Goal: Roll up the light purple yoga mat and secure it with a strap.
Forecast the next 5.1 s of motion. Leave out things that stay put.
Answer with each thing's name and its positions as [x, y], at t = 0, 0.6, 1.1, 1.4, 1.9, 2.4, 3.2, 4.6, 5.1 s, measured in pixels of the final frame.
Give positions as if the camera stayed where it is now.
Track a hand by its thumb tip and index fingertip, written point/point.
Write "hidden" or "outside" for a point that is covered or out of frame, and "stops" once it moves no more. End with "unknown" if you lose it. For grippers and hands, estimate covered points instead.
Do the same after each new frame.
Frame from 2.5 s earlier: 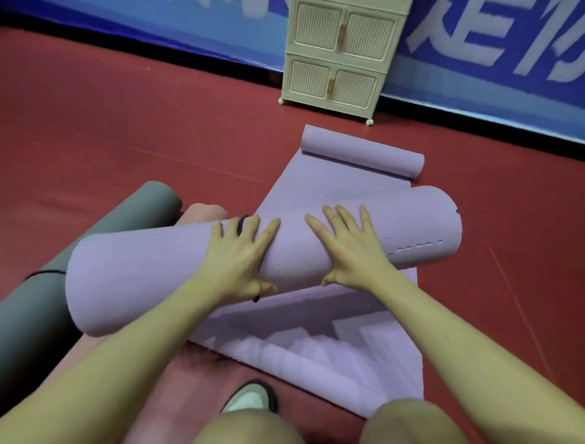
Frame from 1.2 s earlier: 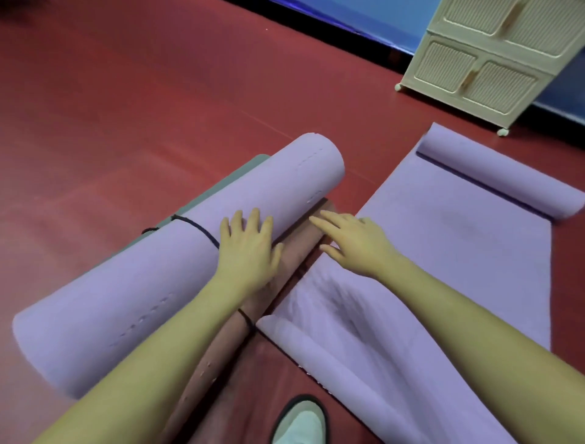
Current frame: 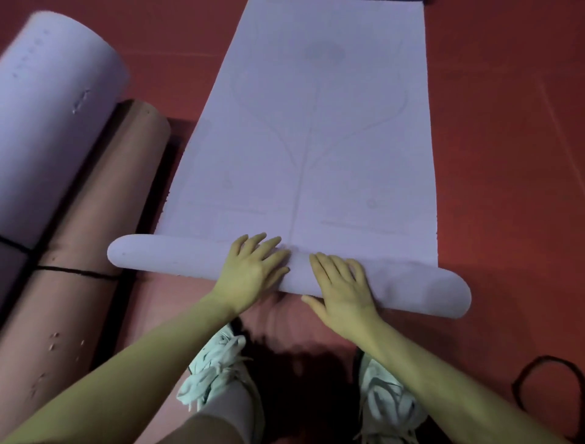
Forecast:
light purple yoga mat with line pattern: [311, 142] [318, 147] [343, 166] [339, 176] [327, 177] [326, 179] [331, 174] [330, 155] [330, 141]
left hand: [284, 270]/[278, 257] [305, 271]/[302, 242] [328, 288]/[324, 267] [318, 291]/[318, 271] [312, 285]/[310, 271] [311, 283]/[309, 274] [319, 277]/[314, 259] [321, 240]/[317, 227] [327, 228]/[324, 210]
right hand: [308, 292]/[319, 261] [346, 272]/[353, 245] [371, 285]/[371, 272] [359, 295]/[360, 282] [354, 287]/[357, 278] [353, 283]/[355, 282] [345, 283]/[351, 264] [347, 251]/[348, 236] [346, 232]/[346, 207]

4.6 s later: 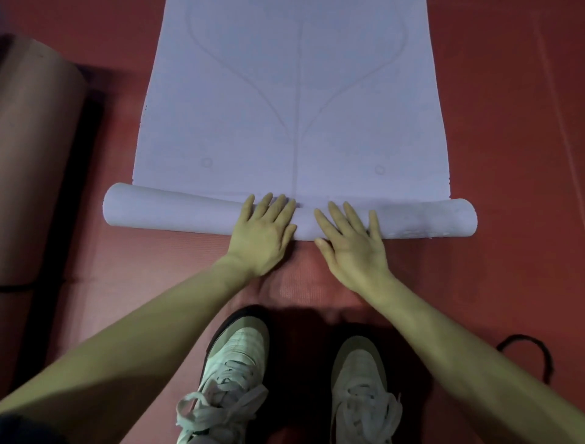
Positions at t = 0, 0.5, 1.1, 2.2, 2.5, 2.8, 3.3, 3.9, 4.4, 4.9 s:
light purple yoga mat with line pattern: [295, 124] [295, 107] [295, 86] [299, 56] [300, 79] [299, 119] [297, 136] [297, 129] [295, 107] [297, 85]
left hand: [289, 226]/[285, 209] [295, 213]/[293, 189] [290, 189]/[286, 172] [283, 172]/[281, 144] [294, 203]/[290, 173] [294, 247]/[290, 215] [289, 258]/[287, 225] [282, 227]/[276, 206] [289, 212]/[284, 187] [290, 197]/[284, 173]
right hand: [319, 239]/[321, 219] [318, 216]/[318, 186] [316, 193]/[318, 163] [316, 166]/[323, 145] [324, 206]/[328, 179] [325, 250]/[328, 216] [325, 263]/[329, 233] [319, 239]/[318, 212] [324, 220]/[323, 194] [327, 202]/[330, 172]

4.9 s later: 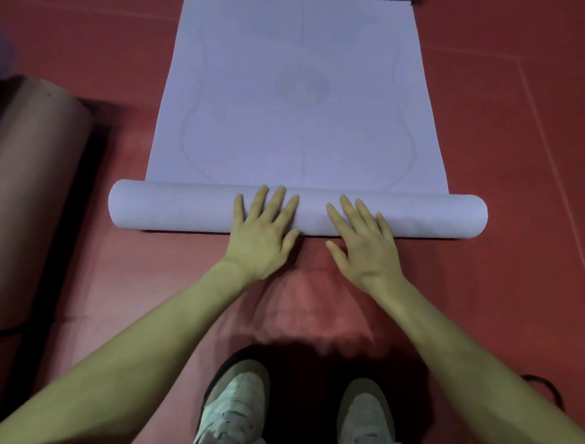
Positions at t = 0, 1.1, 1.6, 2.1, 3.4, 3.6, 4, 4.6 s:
light purple yoga mat with line pattern: [301, 126] [305, 122] [299, 176] [299, 170] [299, 137] [299, 127] [299, 109] [301, 90]
left hand: [293, 233]/[287, 208] [292, 244]/[293, 197] [290, 317]/[288, 267] [289, 292]/[289, 252] [293, 224]/[291, 194] [296, 211]/[295, 177] [306, 207]/[304, 169] [278, 212]/[291, 166]
right hand: [330, 239]/[332, 208] [323, 244]/[332, 203] [318, 317]/[317, 265] [314, 295]/[315, 254] [322, 223]/[320, 197] [326, 223]/[323, 195] [326, 210]/[328, 177] [334, 218]/[333, 167]

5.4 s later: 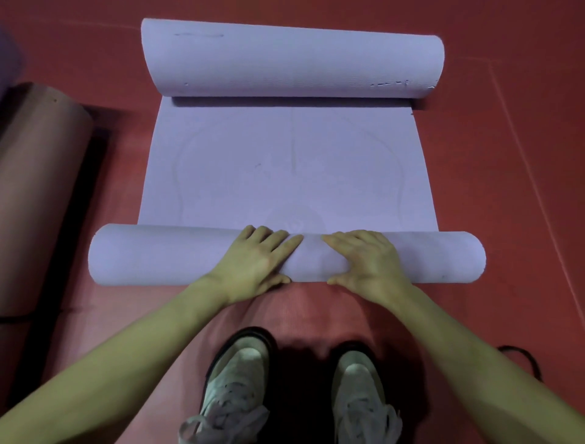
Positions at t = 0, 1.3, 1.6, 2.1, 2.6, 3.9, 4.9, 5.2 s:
light purple yoga mat with line pattern: [292, 160] [292, 152] [291, 147] [294, 137] [296, 124] [310, 173] [321, 227] [325, 211]
left hand: [293, 274]/[294, 233] [287, 243]/[278, 219] [285, 228]/[279, 205] [290, 207]/[281, 180] [288, 208]/[285, 157] [299, 246]/[301, 188] [318, 276]/[310, 221] [327, 230]/[319, 194]
right hand: [328, 285]/[323, 237] [318, 222]/[322, 204] [321, 227]/[324, 207] [321, 209]/[323, 189] [315, 193]/[321, 158] [333, 248]/[340, 190] [344, 286]/[349, 247] [352, 251]/[359, 230]

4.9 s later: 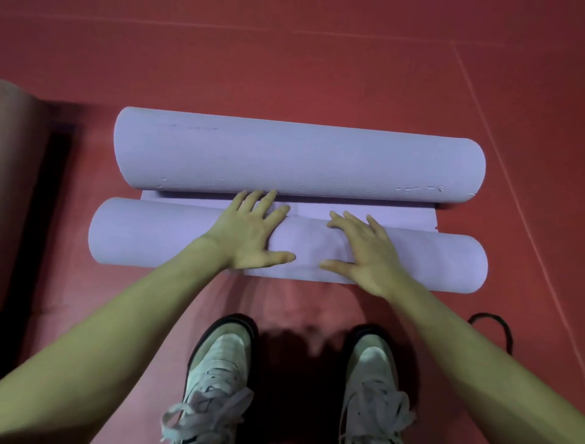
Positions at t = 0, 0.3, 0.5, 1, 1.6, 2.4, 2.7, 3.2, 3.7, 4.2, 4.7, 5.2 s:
light purple yoga mat with line pattern: [294, 207] [297, 191] [300, 185] [303, 166] [301, 142] [303, 124] [304, 118] [303, 123] [307, 182] [311, 214] [309, 199] [309, 174]
left hand: [292, 254]/[284, 204] [299, 208]/[291, 176] [304, 191]/[294, 160] [308, 166]/[293, 133] [311, 148]/[297, 130] [303, 141]/[294, 131] [313, 143]/[306, 112] [300, 177]/[307, 119] [306, 249]/[306, 189] [326, 264]/[312, 218] [325, 190]/[315, 163] [320, 152]/[312, 127]
right hand: [319, 263]/[324, 226] [325, 229]/[333, 209] [321, 245]/[329, 208] [325, 195]/[328, 178] [333, 135]/[338, 108] [335, 120]/[342, 113] [320, 163]/[337, 122] [326, 182]/[337, 131] [337, 246]/[347, 190] [339, 275]/[344, 215] [343, 259]/[343, 211] [348, 190]/[352, 168]

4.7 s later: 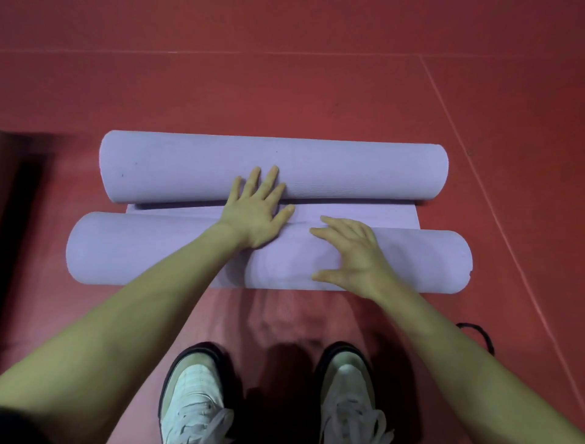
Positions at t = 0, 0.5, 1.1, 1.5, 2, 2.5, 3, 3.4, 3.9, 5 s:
light purple yoga mat with line pattern: [274, 218] [275, 192] [276, 168] [276, 156] [276, 139] [277, 138] [279, 157] [281, 208] [283, 259] [283, 195]
left hand: [290, 208]/[281, 181] [284, 170]/[277, 146] [292, 165]/[279, 142] [285, 139]/[276, 115] [288, 135]/[278, 115] [274, 192]/[278, 126] [267, 207]/[272, 146] [284, 253]/[276, 196] [291, 313]/[283, 246] [301, 205]/[297, 180]
right hand: [310, 276]/[310, 228] [312, 207]/[318, 184] [313, 149]/[322, 125] [302, 156]/[308, 145] [304, 147]/[310, 131] [312, 199]/[314, 133] [311, 210]/[316, 149] [315, 264]/[322, 200] [323, 316]/[324, 241] [328, 197]/[337, 176]

